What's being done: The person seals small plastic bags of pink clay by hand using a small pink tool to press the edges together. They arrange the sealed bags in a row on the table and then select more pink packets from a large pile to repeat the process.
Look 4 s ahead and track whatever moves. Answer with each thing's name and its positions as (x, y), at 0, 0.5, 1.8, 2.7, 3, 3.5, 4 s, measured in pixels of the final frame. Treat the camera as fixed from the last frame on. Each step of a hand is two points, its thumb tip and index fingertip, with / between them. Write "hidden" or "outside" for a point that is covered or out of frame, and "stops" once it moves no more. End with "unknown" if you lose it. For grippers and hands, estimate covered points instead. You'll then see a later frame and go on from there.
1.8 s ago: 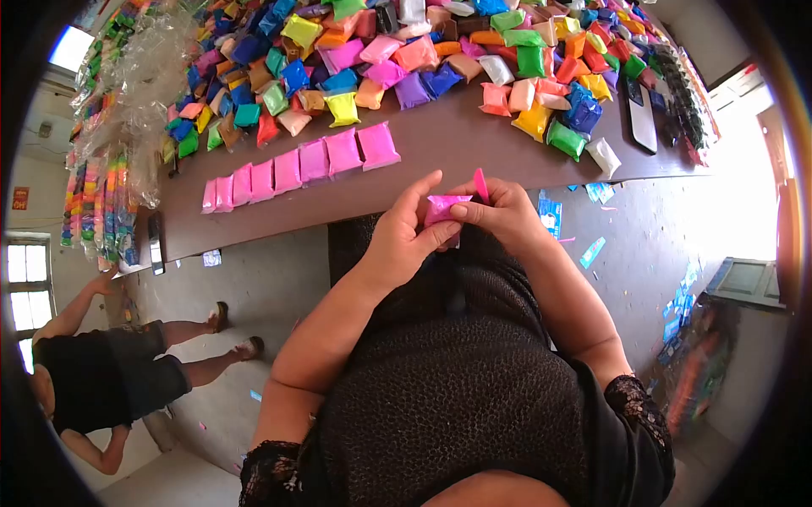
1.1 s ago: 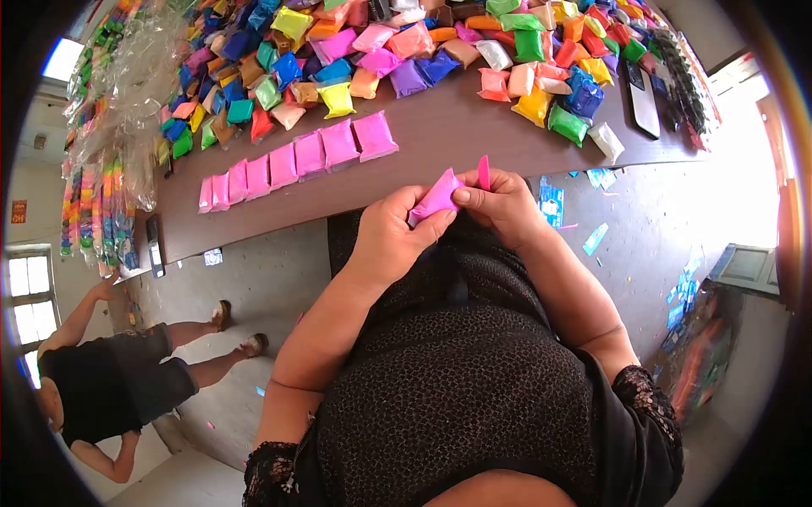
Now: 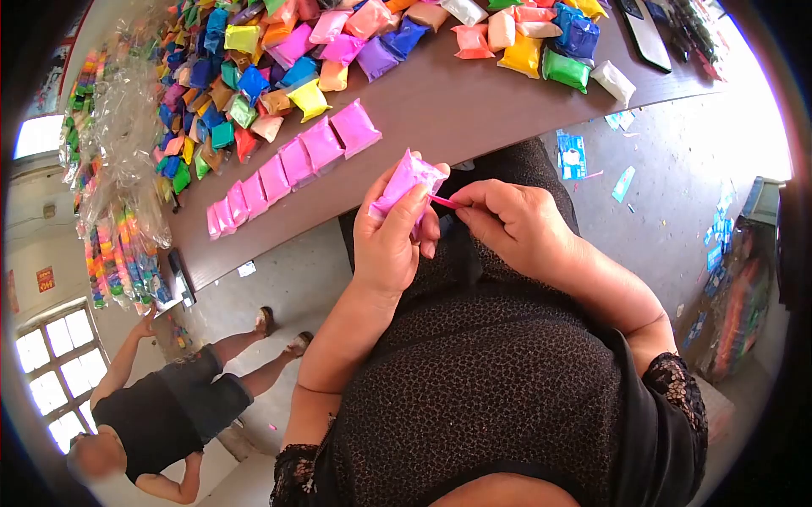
pink clay bag: (406, 183) (404, 192) (395, 206) (462, 181) (471, 175) (542, 188) (552, 163)
small pink plastic tool: (443, 202) (433, 201) (425, 204) (498, 166) (530, 164) (568, 161) (583, 160)
left hand: (416, 187)/(414, 155) (409, 201)/(408, 165) (412, 216)/(402, 176) (480, 194)/(471, 158) (490, 187)/(480, 152) (563, 203)/(548, 158) (559, 155)/(555, 146)
right hand: (466, 217)/(460, 202) (449, 214)/(449, 201) (438, 211)/(436, 197) (508, 192)/(510, 177) (514, 196)/(516, 178) (562, 176)/(551, 168) (587, 170)/(579, 173)

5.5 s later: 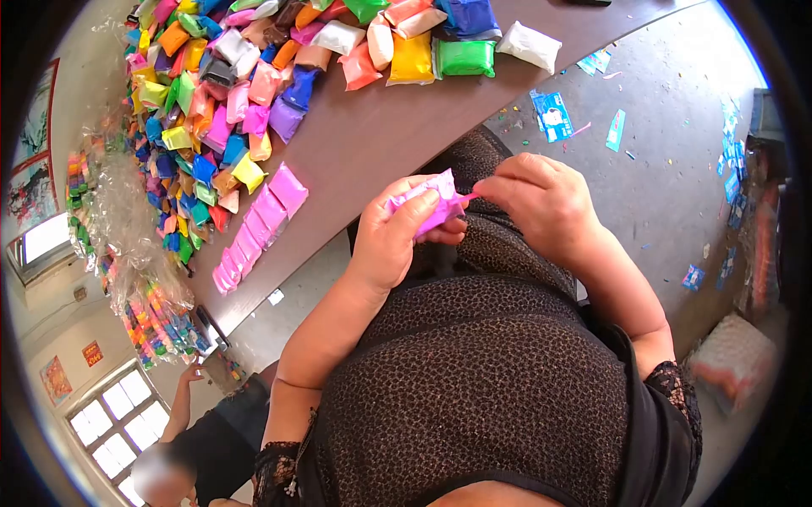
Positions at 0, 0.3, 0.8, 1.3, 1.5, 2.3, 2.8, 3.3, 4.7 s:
pink clay bag: (431, 200) (413, 197) (369, 225) (312, 247) (311, 258) (315, 261) (309, 257) (306, 253) (327, 254)
small pink plastic tool: (468, 198) (450, 204) (390, 167) (333, 248) (321, 241) (322, 254) (319, 224) (322, 253) (345, 215)
left hand: (428, 190)/(447, 183) (409, 191)/(428, 177) (380, 227)/(373, 180) (317, 252)/(324, 221) (318, 261)/(323, 231) (322, 266)/(327, 237) (315, 265)/(320, 235) (303, 267)/(306, 227) (290, 268)/(256, 246)
right hand: (501, 200)/(484, 191) (485, 204)/(466, 193) (377, 190)/(376, 189) (351, 255)/(353, 242) (340, 253)/(336, 244) (349, 264)/(336, 256) (339, 234)/(339, 230) (341, 258)/(339, 254) (346, 236)/(355, 240)

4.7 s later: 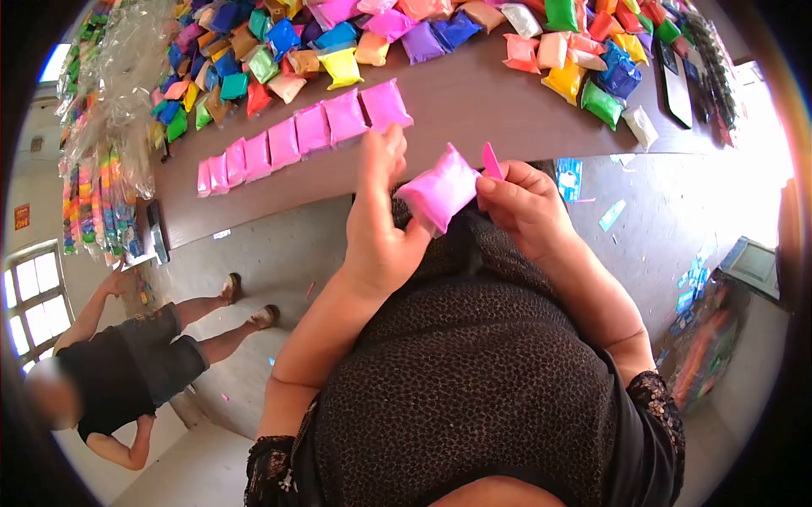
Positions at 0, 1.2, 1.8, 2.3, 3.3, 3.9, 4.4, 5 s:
pink clay bag: (439, 190) (455, 202) (440, 171) (442, 174) (471, 196) (455, 172) (469, 186) (467, 182)
small pink plastic tool: (491, 162) (491, 167) (477, 184) (482, 181) (520, 161) (509, 139) (506, 157) (495, 151)
left hand: (416, 182)/(397, 133) (443, 184)/(458, 173) (419, 149)/(432, 141) (445, 194)/(442, 167) (466, 193)/(465, 170) (465, 192)/(456, 151) (476, 202)/(462, 159) (449, 169)/(452, 159)
right hand: (481, 182)/(482, 191) (484, 183)/(480, 191) (463, 201)/(462, 192) (471, 198)/(467, 201) (499, 182)/(491, 177) (493, 151)/(486, 157) (490, 184)/(480, 171) (484, 175)/(472, 171)

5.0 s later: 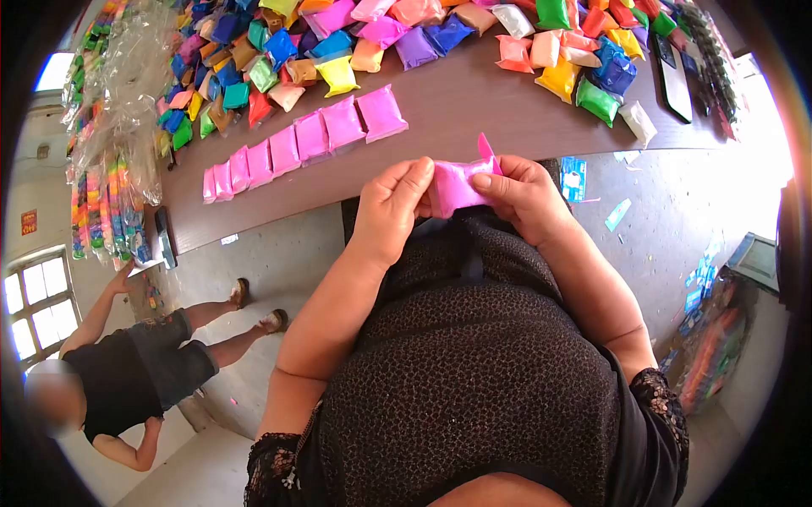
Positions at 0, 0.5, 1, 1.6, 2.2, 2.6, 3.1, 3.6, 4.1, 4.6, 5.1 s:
pink clay bag: (461, 184) (461, 173) (469, 190) (462, 197) (455, 193) (457, 179) (452, 188) (441, 120) (442, 197) (446, 231) (426, 240)
small pink plastic tool: (487, 152) (480, 148) (490, 160) (490, 149) (485, 151) (499, 156) (492, 168) (488, 101) (456, 155) (453, 209) (429, 213)
left hand: (441, 171)/(445, 162) (461, 189)/(454, 159) (462, 195)/(461, 176) (448, 176)/(461, 176) (472, 206)/(473, 190) (460, 204)/(457, 170) (439, 186)/(445, 166) (401, 185)/(407, 165) (439, 215)/(442, 194) (458, 260)/(447, 220) (442, 262)/(427, 217)
right hand: (477, 177)/(466, 173) (470, 184)/(466, 167) (481, 183)/(472, 174) (477, 167)/(471, 168) (474, 167)/(467, 171) (492, 178)/(481, 173) (471, 191)/(470, 182) (472, 124)/(467, 126) (456, 179)/(443, 168) (454, 251)/(441, 227) (420, 247)/(416, 227)

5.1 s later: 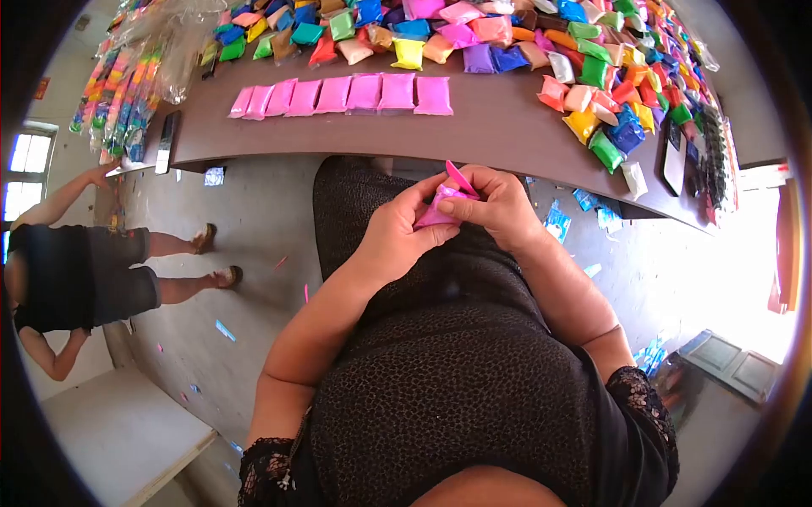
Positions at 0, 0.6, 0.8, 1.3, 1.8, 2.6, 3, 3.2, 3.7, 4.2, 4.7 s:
pink clay bag: (441, 208) (442, 182) (431, 162) (446, 150) (468, 84) stops
small pink plastic tool: (459, 179) (452, 153) (451, 147) (469, 129) (511, 52) (516, 42) stops
left hand: (453, 228)/(451, 186) (437, 205)/(437, 209) (425, 182)/(432, 186) (435, 155)/(438, 144) (440, 120)/(439, 84) (461, 130)/(454, 77) (475, 172)/(472, 127) (476, 174)/(471, 128) (457, 150)/(450, 111) (454, 153)/(447, 116) (490, 160)/(470, 94)
right hand: (444, 203)/(442, 190) (445, 184)/(439, 172) (440, 171)/(432, 160) (456, 144)/(454, 147) (507, 59)/(509, 56) (510, 47)/(511, 41) stops

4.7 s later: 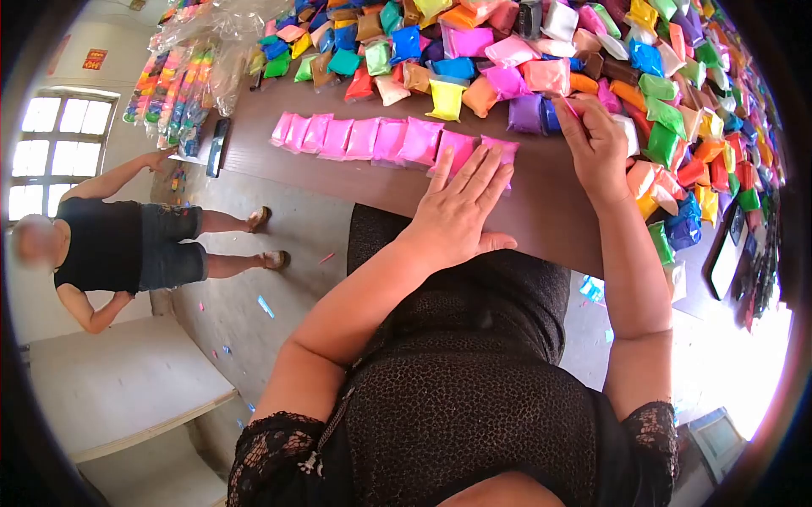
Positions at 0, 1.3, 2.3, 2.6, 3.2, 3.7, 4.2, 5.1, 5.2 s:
small pink plastic tool: (570, 108) (565, 110) (560, 110) (558, 110) (550, 117) (554, 114) (552, 115) (545, 122) (543, 123)
pink clay bag: (467, 41) (467, 41) (467, 41) (467, 41) (467, 41) (469, 39) (402, 40) (382, 127) (420, 91)
left hand: (512, 245)/(504, 166) (517, 224)/(516, 155) (473, 221)/(455, 153) (495, 223)/(482, 148) (486, 190)/(466, 118) (457, 49)/(441, 58) (385, 43)/(380, 48) (352, 142)/(350, 146) (394, 102)/(391, 105)
right hand: (559, 112)/(563, 105) (553, 113)/(555, 108) (552, 114)/(556, 110) (552, 114)/(555, 111) (546, 124)/(547, 114) (548, 121)/(549, 112) (548, 121)/(549, 112) (539, 129)/(542, 119) (539, 131)/(541, 122)

